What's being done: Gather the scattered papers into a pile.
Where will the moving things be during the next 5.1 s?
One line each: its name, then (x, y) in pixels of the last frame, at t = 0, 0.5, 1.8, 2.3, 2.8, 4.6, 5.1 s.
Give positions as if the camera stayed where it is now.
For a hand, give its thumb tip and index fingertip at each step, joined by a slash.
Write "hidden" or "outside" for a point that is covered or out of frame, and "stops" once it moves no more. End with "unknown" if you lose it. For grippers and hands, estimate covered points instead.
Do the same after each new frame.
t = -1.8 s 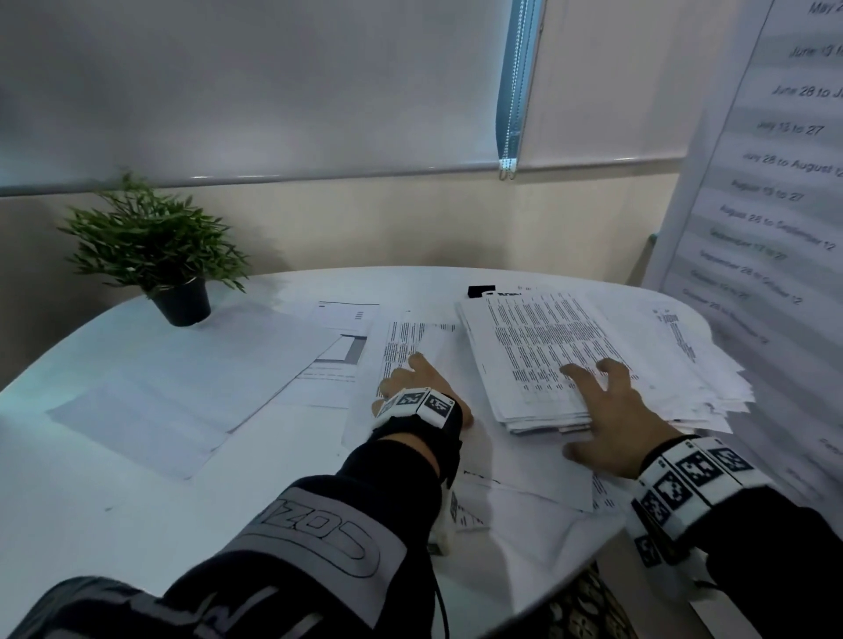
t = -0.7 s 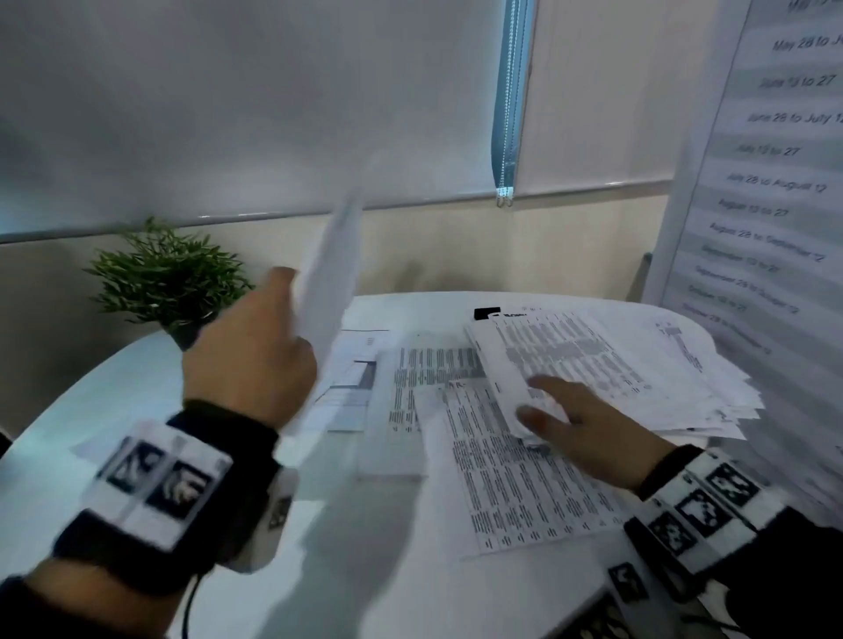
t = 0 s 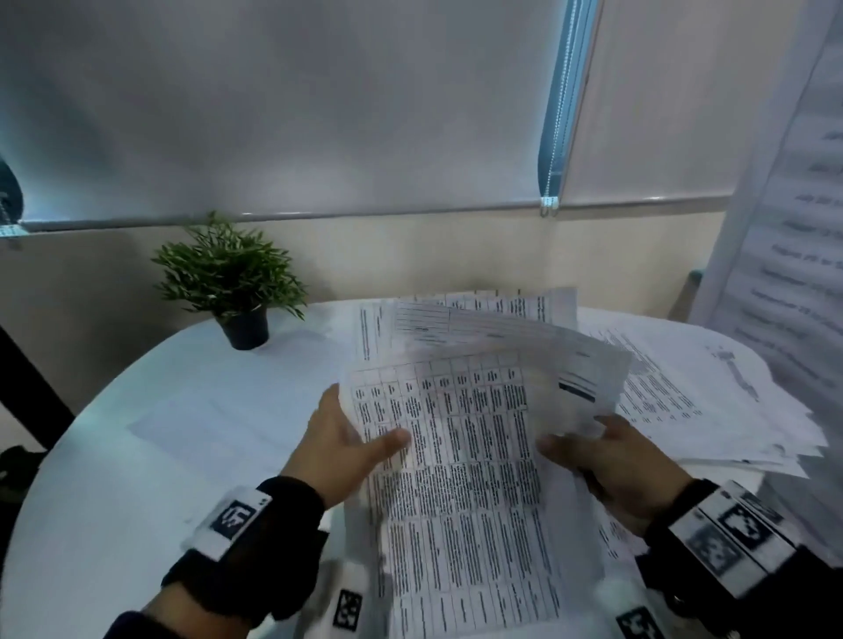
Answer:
small bunch of printed sheets: (468, 461) (426, 347) (300, 574) (277, 575) outside (223, 420) (623, 356)
sheet with printed table: (616, 540) (616, 540) (297, 518) (263, 559) outside hidden hidden
sheet with printed table: (457, 389) (457, 389) (457, 389) (449, 369) (174, 491) (206, 440) (621, 346)
left hand: (418, 425)/(368, 383) (373, 360)/(346, 319) (215, 480)/(265, 516) (145, 585)/(118, 494) outside/(111, 595) (119, 446)/(120, 461) (229, 409)/(232, 405)
right hand: (534, 439)/(521, 422) (495, 361)/(515, 303) (272, 566)/(241, 495) (449, 432)/(449, 402) (285, 546)/(199, 580) (347, 444)/(341, 420) (704, 363)/(716, 357)

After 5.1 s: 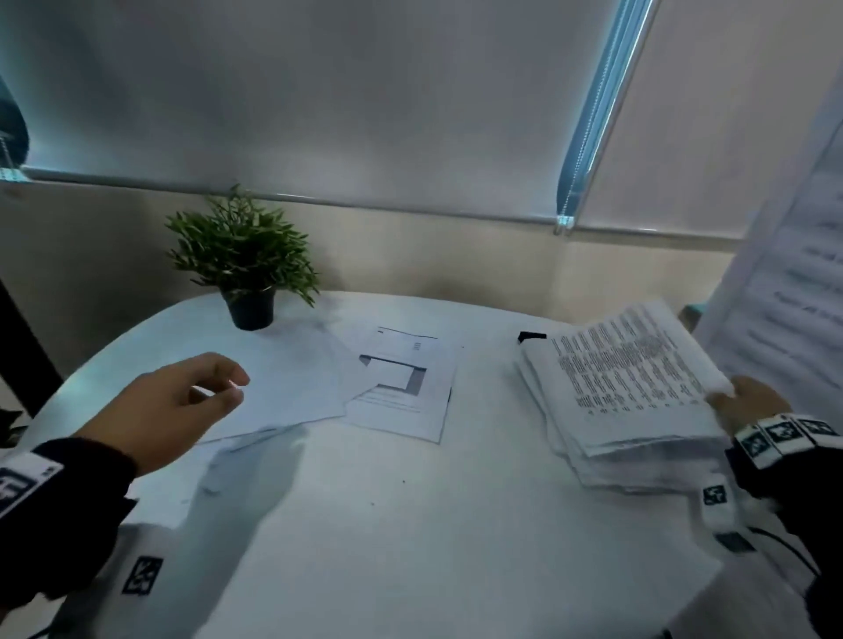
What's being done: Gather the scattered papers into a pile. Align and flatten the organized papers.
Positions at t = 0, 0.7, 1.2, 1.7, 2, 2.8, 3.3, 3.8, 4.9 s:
few sheets with blank backs: (283, 382) (278, 380) (257, 369) (304, 271) (417, 403) (453, 318) (430, 389) (563, 401) (478, 551)
sheet with printed screenshots: (402, 379) (402, 379) (402, 379) (402, 379) hidden hidden hidden (385, 377) (490, 431)
left hand: (246, 392)/(249, 389) (268, 452)/(268, 401) (266, 405)/(259, 402) (273, 302)/(284, 268) (366, 468)/(367, 428) (326, 411)/(307, 354) (372, 373)/(365, 354) (403, 451)/(374, 396) (513, 502)/(507, 465)
right hand: (710, 398)/(720, 394) (434, 480)/(425, 439) (418, 508)/(414, 459) (424, 359)/(410, 404) (462, 372)/(449, 347) (534, 340)/(523, 303) (490, 414)/(487, 378) (628, 398)/(632, 369) (530, 450)/(527, 428)

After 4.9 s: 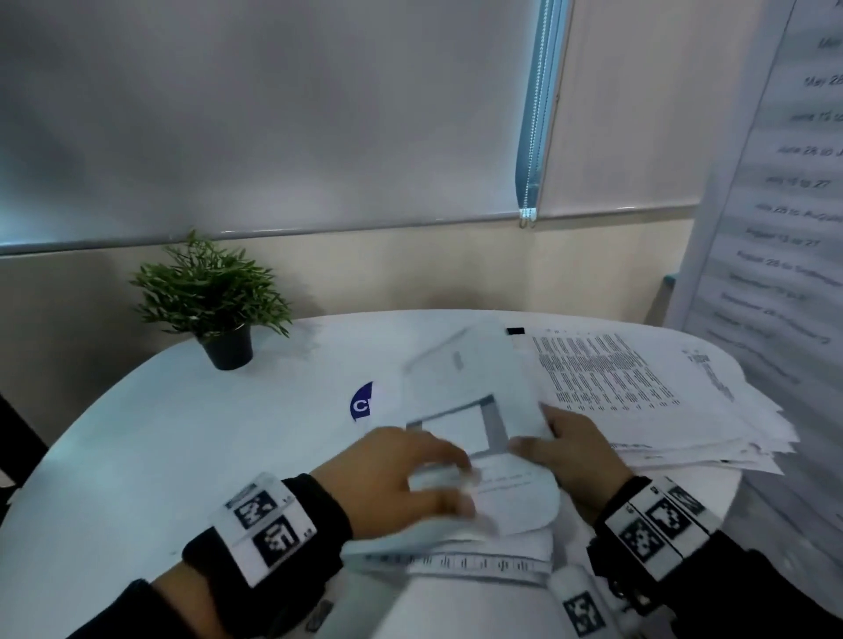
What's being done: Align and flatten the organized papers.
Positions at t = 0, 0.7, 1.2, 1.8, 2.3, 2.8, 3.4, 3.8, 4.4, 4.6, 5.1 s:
thick stack of printed papers: (645, 393) (645, 393) (645, 393) (675, 371) (712, 370) (702, 171) (282, 409) (257, 391) (242, 349) (237, 365) (289, 329)
few sheets with blank backs: (468, 556) (460, 290) (591, 294) hidden hidden hidden hidden hidden hidden hidden hidden
sheet with printed screenshots: (461, 435) (468, 424) (620, 370) (634, 398) (682, 416) (599, 332) (335, 441) (311, 447) (302, 405) (316, 426) (318, 386)
left hand: (478, 504)/(479, 466) (394, 397)/(396, 376) (542, 363)/(532, 323) (572, 372)/(506, 379) (616, 396)/(564, 381) (516, 309)/(492, 298) (281, 443)/(253, 388) (279, 445)/(253, 385) (242, 389)/(187, 346) (225, 440)/(200, 360) (288, 392)/(251, 350)
right hand: (503, 447)/(499, 425) (530, 443)/(541, 395) (688, 372)/(693, 335) (697, 358)/(728, 379) (716, 416)/(706, 408) (667, 326)/(658, 271) (414, 437)/(447, 347) (391, 431)/(402, 379) (402, 383)/(425, 319) (416, 411)/(435, 336) (387, 392)/(401, 334)

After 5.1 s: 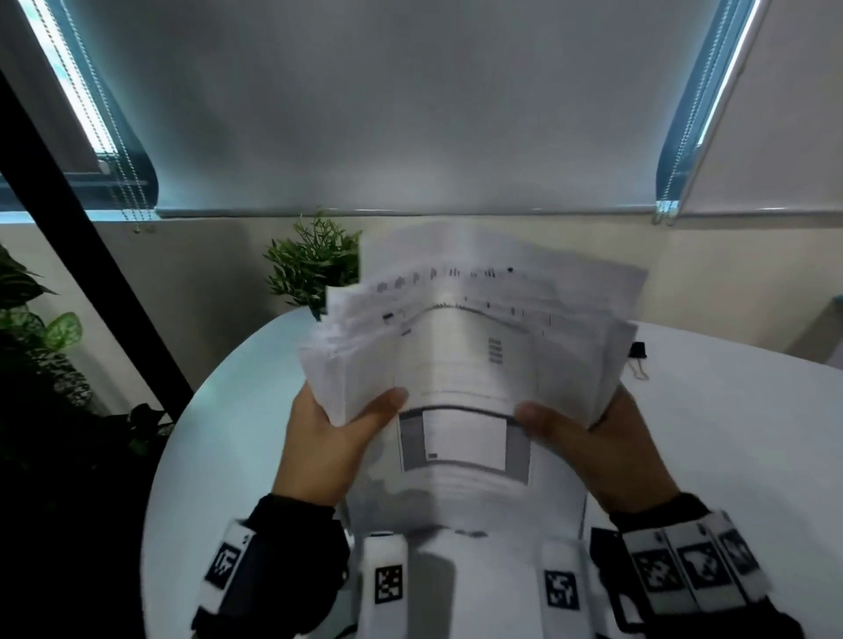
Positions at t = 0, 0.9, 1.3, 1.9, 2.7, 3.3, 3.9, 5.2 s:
thick stack of printed papers: (468, 382) (470, 397) (484, 403) (486, 401) (425, 315) (520, 400) (517, 444) (487, 457)
sheet with printed screenshots: (465, 422) (476, 423) (484, 446) (485, 435) (447, 357) (517, 476) (505, 522) (498, 523)
left hand: (418, 406)/(382, 354) (401, 384)/(329, 305) (400, 403)/(323, 305) (435, 394)/(405, 350) (362, 346)/(355, 330) (422, 449)/(409, 380) (377, 436)/(379, 438) (366, 433)/(362, 430)
right hand: (517, 422)/(535, 358) (570, 383)/(597, 313) (605, 403)/(610, 314) (557, 401)/(564, 355) (542, 451)/(541, 386) (594, 452)/(615, 396) unknown

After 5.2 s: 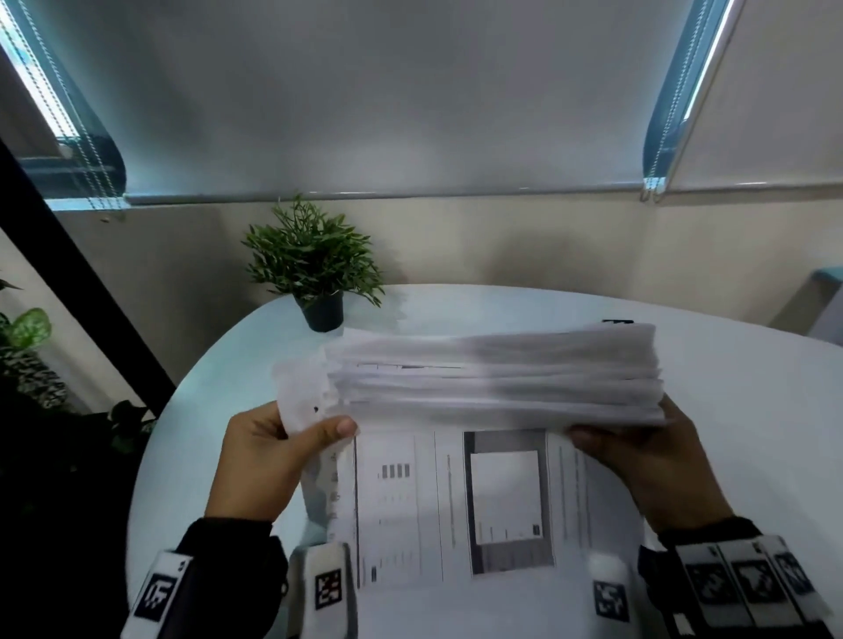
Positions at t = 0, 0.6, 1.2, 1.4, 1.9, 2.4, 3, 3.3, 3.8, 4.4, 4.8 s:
thick stack of printed papers: (481, 441) (484, 394) (480, 418) (478, 378) (488, 406) (477, 411) (475, 401) (474, 390) (484, 378) (479, 411) (527, 370)
sheet with printed screenshots: (494, 507) (488, 414) (470, 451) (472, 408) (484, 431) (476, 457) (472, 418) (473, 406) (481, 394) (479, 443) (492, 430)
left hand: (356, 422)/(350, 419) (386, 410)/(359, 354) (402, 399)/(366, 349) (382, 344)/(353, 311) (400, 403)/(334, 330) (411, 416)/(398, 378) (401, 404)/(354, 341) (409, 405)/(381, 362) (419, 387)/(391, 344) (419, 422)/(389, 368) (513, 357)/(495, 343)
right hand: (566, 432)/(585, 380) (575, 397)/(620, 332) (562, 408)/(570, 355) (563, 378)/(584, 335) (573, 404)/(609, 338) (537, 421)/(566, 362) (548, 420)/(590, 332) (545, 405)/(567, 357) (560, 398)/(567, 360) (553, 432)/(554, 375) (530, 426)/(591, 265)

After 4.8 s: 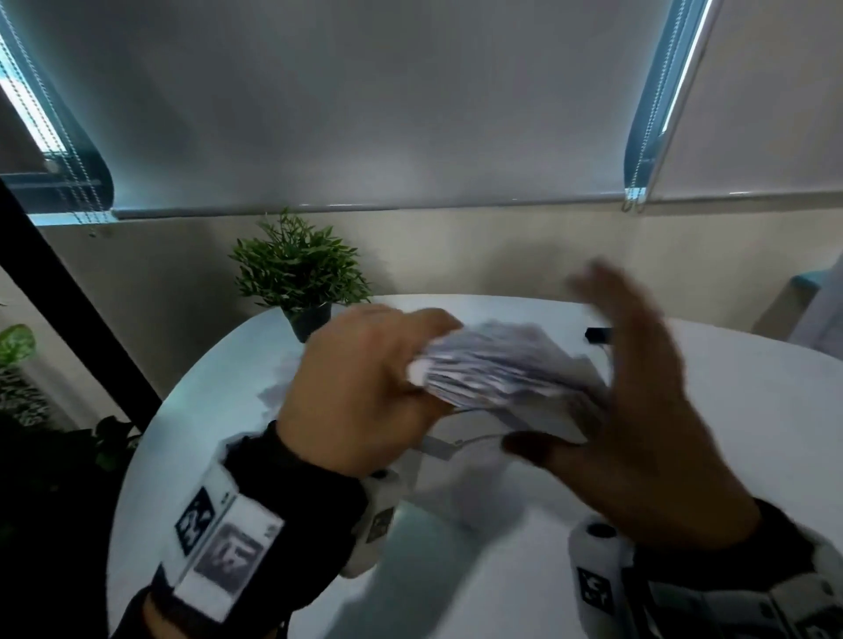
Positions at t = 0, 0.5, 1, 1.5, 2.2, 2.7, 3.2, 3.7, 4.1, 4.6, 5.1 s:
thick stack of printed papers: (501, 382) (495, 404) (489, 433) (480, 419) (473, 414) (471, 416) (482, 405) (476, 415) (478, 416) stops
sheet with printed screenshots: (472, 441) (488, 425) (484, 460) (480, 442) (473, 438) (471, 442) (482, 422) (476, 438) (478, 435) (480, 436) (485, 446)
left hand: (486, 370)/(470, 356) (432, 407)/(383, 323) (417, 420)/(367, 336) (419, 407)/(330, 304) (433, 402)/(389, 339) (398, 384)/(330, 304) (436, 358)/(344, 279) (373, 305)/(391, 305) (392, 302)/(400, 305) (353, 323)/(353, 326) (333, 321)/(339, 326)
right hand: (505, 437)/(560, 280) (562, 404)/(579, 335) (569, 414)/(611, 354) (546, 400)/(649, 292) (542, 410)/(558, 343) (555, 412)/(614, 302) (523, 371)/(637, 272) (591, 317)/(590, 297) (575, 306)/(558, 303) (560, 311)/(555, 295) (628, 310)/(619, 311)

